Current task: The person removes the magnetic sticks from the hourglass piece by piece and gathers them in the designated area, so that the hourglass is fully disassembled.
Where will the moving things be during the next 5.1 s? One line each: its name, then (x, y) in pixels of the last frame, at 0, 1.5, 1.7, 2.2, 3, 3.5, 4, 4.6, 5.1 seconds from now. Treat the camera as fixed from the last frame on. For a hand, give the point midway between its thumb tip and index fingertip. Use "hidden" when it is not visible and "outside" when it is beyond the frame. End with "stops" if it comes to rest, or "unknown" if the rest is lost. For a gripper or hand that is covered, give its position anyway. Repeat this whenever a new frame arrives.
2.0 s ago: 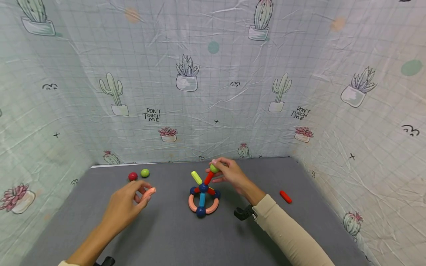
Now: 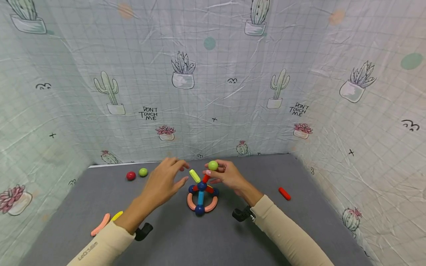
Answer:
green magnetic ball: (213, 166) (210, 162) (201, 158) (169, 158) (149, 175) stops
left hand: (187, 176) (208, 163) (201, 160) (170, 160) (149, 175) (157, 173) (186, 180) (200, 183) (203, 184)
right hand: (204, 169) (204, 168) (204, 169) (203, 170) (204, 170) (203, 174) (202, 178) (203, 178) (205, 175)

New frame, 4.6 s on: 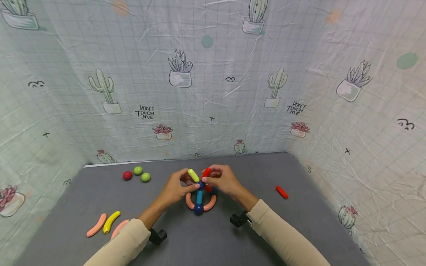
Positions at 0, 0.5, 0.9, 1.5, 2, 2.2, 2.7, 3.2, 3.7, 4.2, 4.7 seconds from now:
red magnetic stick: (206, 174) (208, 171) (220, 172) (257, 181) (271, 188) (272, 190) (272, 192) stops
lime magnetic stick: (193, 175) (193, 175) (193, 175) (193, 175) (193, 175) (193, 175) (193, 175) (193, 175) (193, 175) (196, 172) (209, 169)
right hand: (200, 177) (202, 175) (217, 176) (255, 185) (270, 193) (270, 194) (254, 185) (209, 180) (190, 177) (194, 174) (206, 171)

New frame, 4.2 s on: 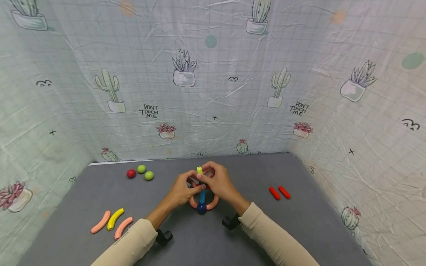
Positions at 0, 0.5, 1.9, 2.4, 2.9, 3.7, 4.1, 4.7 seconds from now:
lime magnetic stick: (199, 171) (211, 167) (287, 183) (288, 185) stops
right hand: (197, 173) (209, 170) (287, 187) (273, 177) (220, 184) (200, 187) stops

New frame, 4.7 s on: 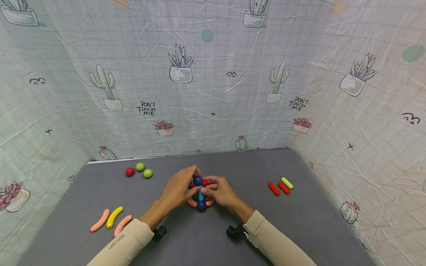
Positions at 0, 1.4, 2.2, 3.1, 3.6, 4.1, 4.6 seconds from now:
dark blue magnetic ball: (198, 180) (138, 177) stops
light blue magnetic stick: (201, 196) (201, 196) (201, 196) (199, 194) (208, 190) (252, 183) (265, 187)
left hand: (198, 182) (137, 177) (168, 178) (196, 206) (197, 206) stops
right hand: (199, 186) (199, 186) (199, 185) (197, 197) (206, 193) (251, 186) (262, 188)

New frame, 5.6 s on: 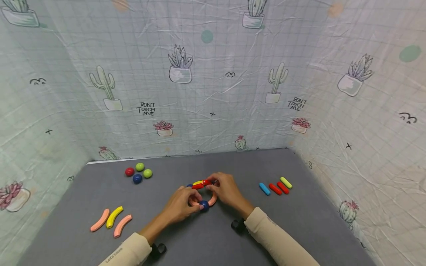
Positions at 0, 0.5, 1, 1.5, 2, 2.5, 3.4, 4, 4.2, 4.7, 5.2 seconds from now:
red magnetic stick: (208, 183) (218, 179) (251, 185) (257, 188) (260, 191) stops
red magnetic stick: (198, 186) (198, 186) (198, 186) (198, 186) (198, 186) (197, 185) (217, 178) (253, 188) stops
pink curved magnetic stick: (195, 203) (195, 203) (195, 203) (195, 204) (196, 204) (195, 203) (195, 204) (195, 204) (195, 204) (195, 205) (194, 191)
right hand: (204, 185) (216, 183) (248, 186) (251, 186) (209, 185) (195, 185) (216, 180) (254, 191) (252, 192) (212, 199) (206, 206)

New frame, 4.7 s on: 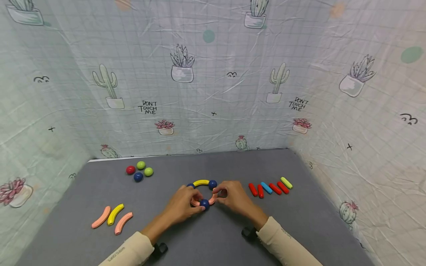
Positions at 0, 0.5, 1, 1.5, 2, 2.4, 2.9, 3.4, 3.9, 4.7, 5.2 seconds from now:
dark blue magnetic ball: (204, 204) (202, 203) (190, 191) (186, 182) (187, 177) (187, 173) (190, 172) (190, 172) (201, 170) (205, 171) (208, 172)
dark blue magnetic ball: (190, 185) (194, 183) (199, 174) (204, 174) (205, 175) (208, 175) (210, 176) (210, 178) (213, 180) (215, 188) (216, 190)
dark blue magnetic ball: (212, 185) (217, 184) (212, 187) (210, 190) (210, 192) (209, 193) (208, 195) (207, 197) (199, 199) (195, 200) (193, 198)
pink curved magnetic stick: (196, 203) (194, 190) (192, 178) (195, 174) (197, 171) (197, 171) (200, 171) (201, 171) (210, 173) (212, 174) (214, 176)
pink curved magnetic stick: (213, 199) (212, 202) (212, 204) (207, 203) (206, 204) (206, 202) (185, 206) (145, 210) (134, 212) (132, 216) (132, 216)
yellow curved magnetic stick: (201, 182) (207, 181) (210, 178) (211, 177) (213, 179) (214, 179) (215, 183) (215, 187) (211, 195) (206, 199) (205, 199)
left hand: (203, 205) (204, 203) (192, 193) (188, 185) (194, 184) (205, 205) (187, 206) (149, 212) (139, 211) (194, 201) (197, 202)
right hand: (212, 198) (207, 205) (207, 202) (208, 190) (209, 193) (207, 193) (205, 195) (209, 195) (202, 199) (206, 194) (207, 197)

